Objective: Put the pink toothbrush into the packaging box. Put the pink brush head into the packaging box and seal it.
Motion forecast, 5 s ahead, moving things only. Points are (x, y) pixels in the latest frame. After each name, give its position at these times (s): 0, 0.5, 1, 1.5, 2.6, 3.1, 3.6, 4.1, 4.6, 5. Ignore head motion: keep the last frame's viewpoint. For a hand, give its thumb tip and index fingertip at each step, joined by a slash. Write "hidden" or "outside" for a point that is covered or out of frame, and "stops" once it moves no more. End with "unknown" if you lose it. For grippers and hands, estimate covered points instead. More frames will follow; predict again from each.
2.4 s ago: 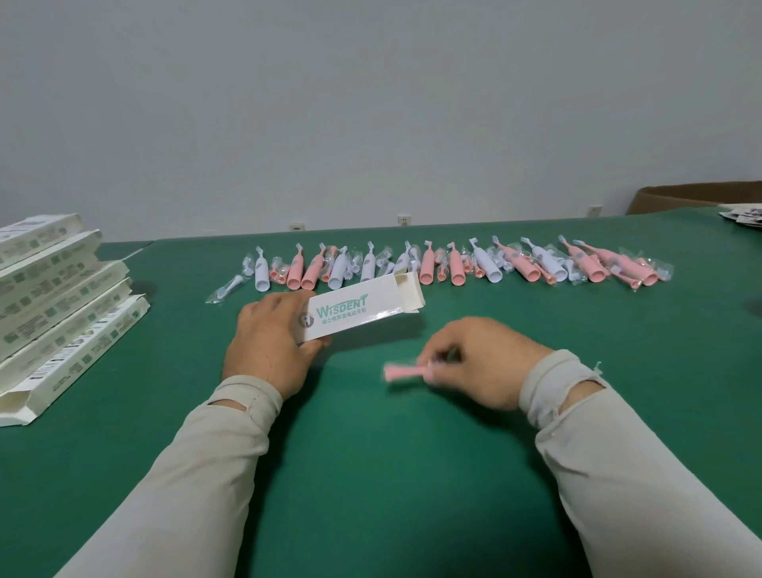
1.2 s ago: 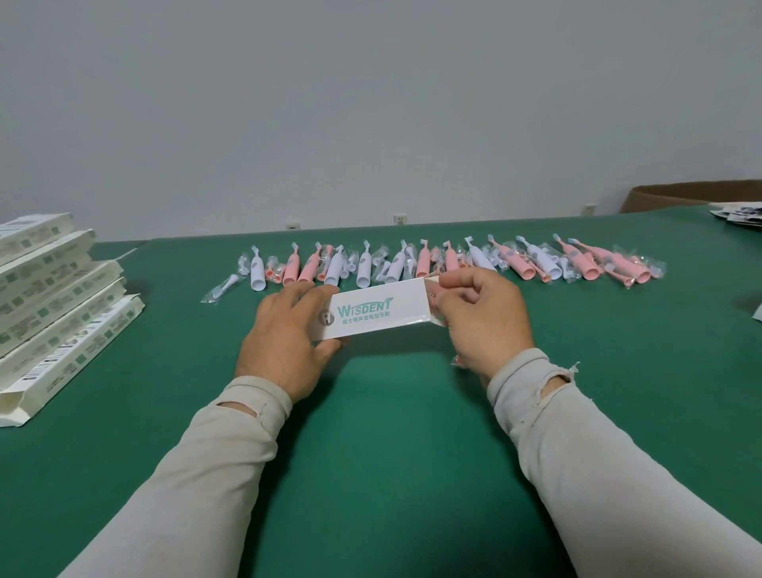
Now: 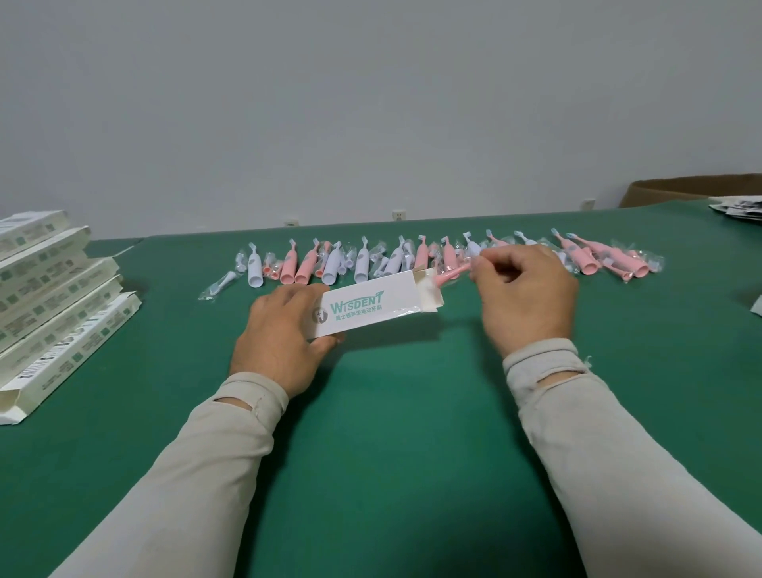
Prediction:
white Wisdent packaging box: (369, 304) (378, 309) (376, 306) (374, 303) (372, 299) (372, 302) (398, 321) (603, 322) (744, 317) (686, 302)
left hand: (337, 330)/(325, 285) (347, 334)/(339, 285) (343, 337)/(333, 289) (347, 335)/(334, 287) (347, 326)/(332, 279) (351, 328)/(339, 279) (368, 336)/(349, 294) (406, 336)/(402, 315) (408, 358)/(406, 345) (400, 341)/(400, 333)
right hand: (479, 257)/(474, 265) (437, 304)/(426, 293) (443, 314)/(422, 261) (433, 291)/(419, 262) (438, 289)/(437, 286) (442, 287)/(426, 267) (464, 301)/(458, 266) (529, 318)/(527, 309) (627, 323)/(668, 324) (555, 288)/(594, 274)

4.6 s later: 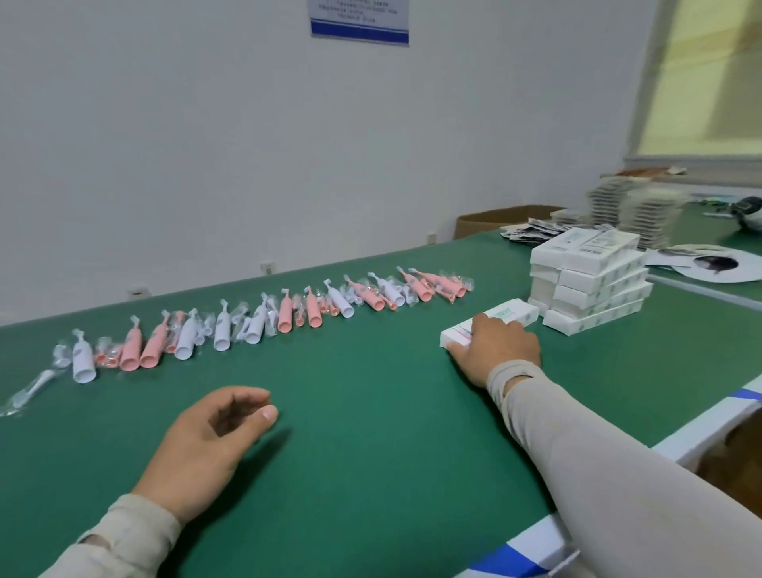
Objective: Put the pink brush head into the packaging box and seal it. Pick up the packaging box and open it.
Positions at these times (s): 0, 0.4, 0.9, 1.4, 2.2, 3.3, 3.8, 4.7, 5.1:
white Wisdent packaging box: (491, 324) (429, 324) stops
white Wisdent packaging box: outside outside outside outside (219, 327) (125, 380) (139, 393) (145, 356) (249, 356)
left hand: (272, 417)/(269, 404) (262, 402)/(261, 394) (159, 394)/(157, 399) outside (220, 362)/(180, 321) (146, 342)/(158, 331) (146, 352)/(196, 364) (186, 338)/(198, 342) (218, 403)/(208, 353)
right hand: (449, 337)/(475, 331) (390, 321)/(418, 304) (216, 430)/(222, 418) (204, 446)/(211, 431) (258, 331)/(241, 345) (213, 412)/(225, 406) (207, 433)/(206, 403) (225, 404)/(231, 393) (306, 307)/(302, 316)

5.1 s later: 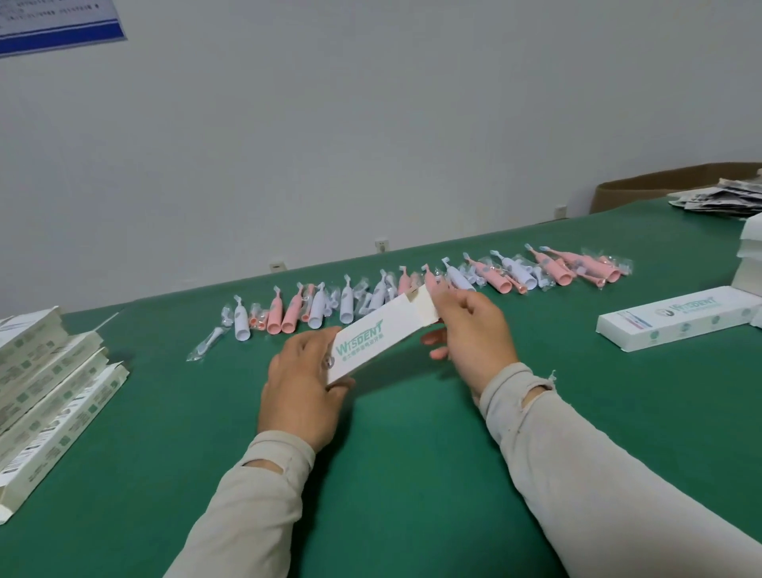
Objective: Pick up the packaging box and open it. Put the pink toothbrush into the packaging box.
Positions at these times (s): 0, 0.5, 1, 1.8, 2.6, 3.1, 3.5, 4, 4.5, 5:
white Wisdent packaging box: (379, 334) (376, 338) (374, 324) (378, 329) (355, 312) (323, 323) (327, 320) (325, 318) (340, 328) (354, 336)
pink electric toothbrush: (591, 265) (591, 265) (591, 265) (588, 259) (479, 265) (414, 367) (412, 366) (402, 367) (482, 325) (477, 289)
wrapped pink brush head: hidden hidden hidden hidden (494, 252) (427, 361) (415, 355) stops
left hand: (347, 374)/(339, 326) (349, 383)/(342, 331) (350, 365)/(337, 330) (358, 372)/(345, 323) (340, 360)/(321, 314) (325, 359)/(286, 341) (328, 354)/(286, 332) (329, 353)/(290, 331) (327, 366)/(296, 335) (334, 371)/(308, 330)
right hand: (434, 287)/(429, 296) (429, 324)/(402, 285) (598, 249)/(611, 236) (589, 249)/(618, 252) (491, 282)/(495, 287) (422, 382)/(422, 331) (437, 328)/(431, 304) (393, 378)/(415, 370) (468, 295)/(476, 329) (474, 276)/(468, 283)

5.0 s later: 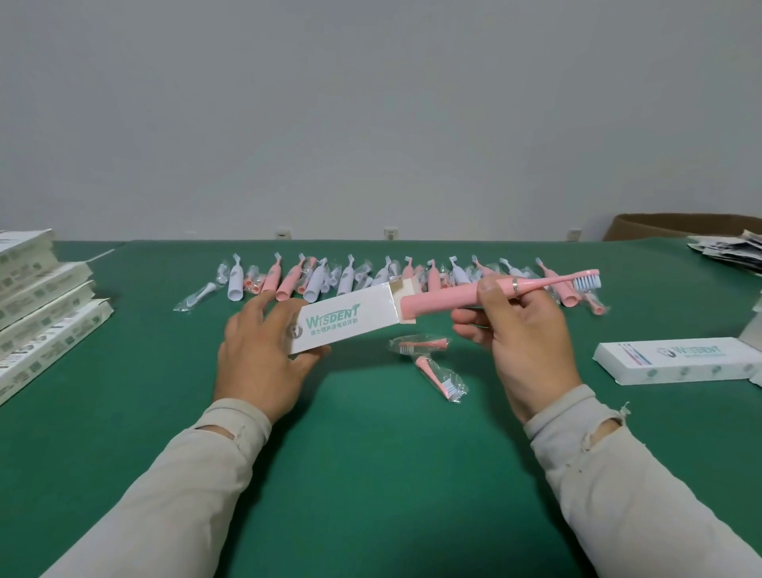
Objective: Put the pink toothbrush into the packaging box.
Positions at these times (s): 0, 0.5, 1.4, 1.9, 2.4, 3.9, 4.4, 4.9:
white Wisdent packaging box: (348, 317) (363, 337) (362, 332) (364, 334) (369, 337) (364, 328) (366, 332) (368, 334)
pink electric toothbrush: (482, 293) (452, 325) (424, 337) (427, 338) hidden (426, 338) (433, 346) hidden
left hand: (320, 349)/(302, 302) (339, 362)/(330, 315) (338, 364)/(326, 317) (339, 357)/(328, 310) (340, 358)/(332, 311) (345, 354)/(323, 310) (344, 358)/(328, 314) (343, 358)/(327, 314)
right hand: (483, 279)/(475, 285) (428, 320)/(425, 342) (436, 339)/(418, 325) (427, 342)/(436, 362) (433, 351)/(441, 371) (430, 338)/(414, 331) (430, 341)/(421, 341) (428, 344)/(416, 345)

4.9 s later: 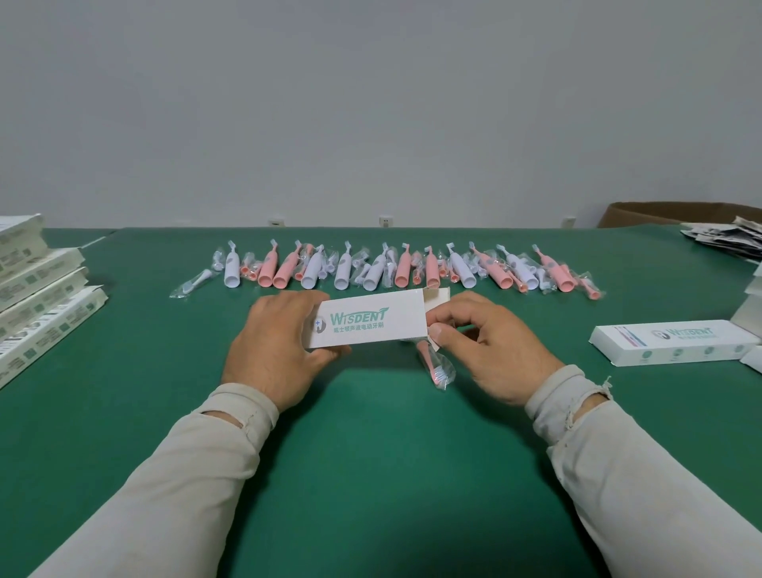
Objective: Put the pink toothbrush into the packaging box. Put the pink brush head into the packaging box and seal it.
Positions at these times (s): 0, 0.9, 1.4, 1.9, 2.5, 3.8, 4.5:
white Wisdent packaging box: (368, 318) (350, 306) (352, 310) (362, 318) (371, 329) (362, 315) (372, 320)
wrapped pink brush head: (435, 362) (431, 348) (424, 303) (429, 322) hidden hidden hidden
wrapped pink brush head: (412, 334) (412, 334) (412, 334) (412, 334) hidden (441, 298) hidden
left hand: (343, 342)/(327, 299) (318, 335)/(299, 299) (316, 337)/(301, 298) (330, 343)/(318, 300) (339, 347)/(333, 305) (334, 339)/(319, 296) (342, 347)/(333, 301)
right hand: (429, 326)/(417, 327) (427, 364)/(450, 372) (440, 315)/(436, 315) (439, 316)/(434, 317) (420, 352)/(396, 328) (468, 278)/(460, 260) (438, 290)/(413, 292)

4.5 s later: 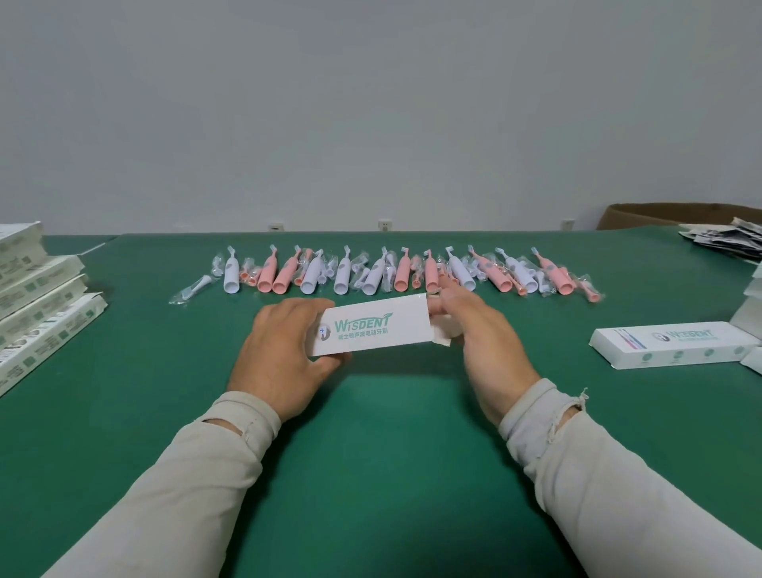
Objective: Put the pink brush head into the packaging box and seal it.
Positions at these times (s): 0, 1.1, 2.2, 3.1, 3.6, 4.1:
white Wisdent packaging box: (371, 325) (367, 319) (364, 315) (363, 318) (396, 331) (523, 305)
left hand: (341, 352)/(332, 306) (341, 347)/(328, 304) (343, 347)/(329, 305) (342, 344)/(327, 299) (362, 357)/(348, 309) (380, 345)/(375, 320)
right hand: (437, 295)/(412, 297) (437, 323)/(409, 299) (430, 308)/(419, 291) (426, 309)/(419, 310) (455, 321)/(447, 279) (483, 317)/(479, 301)

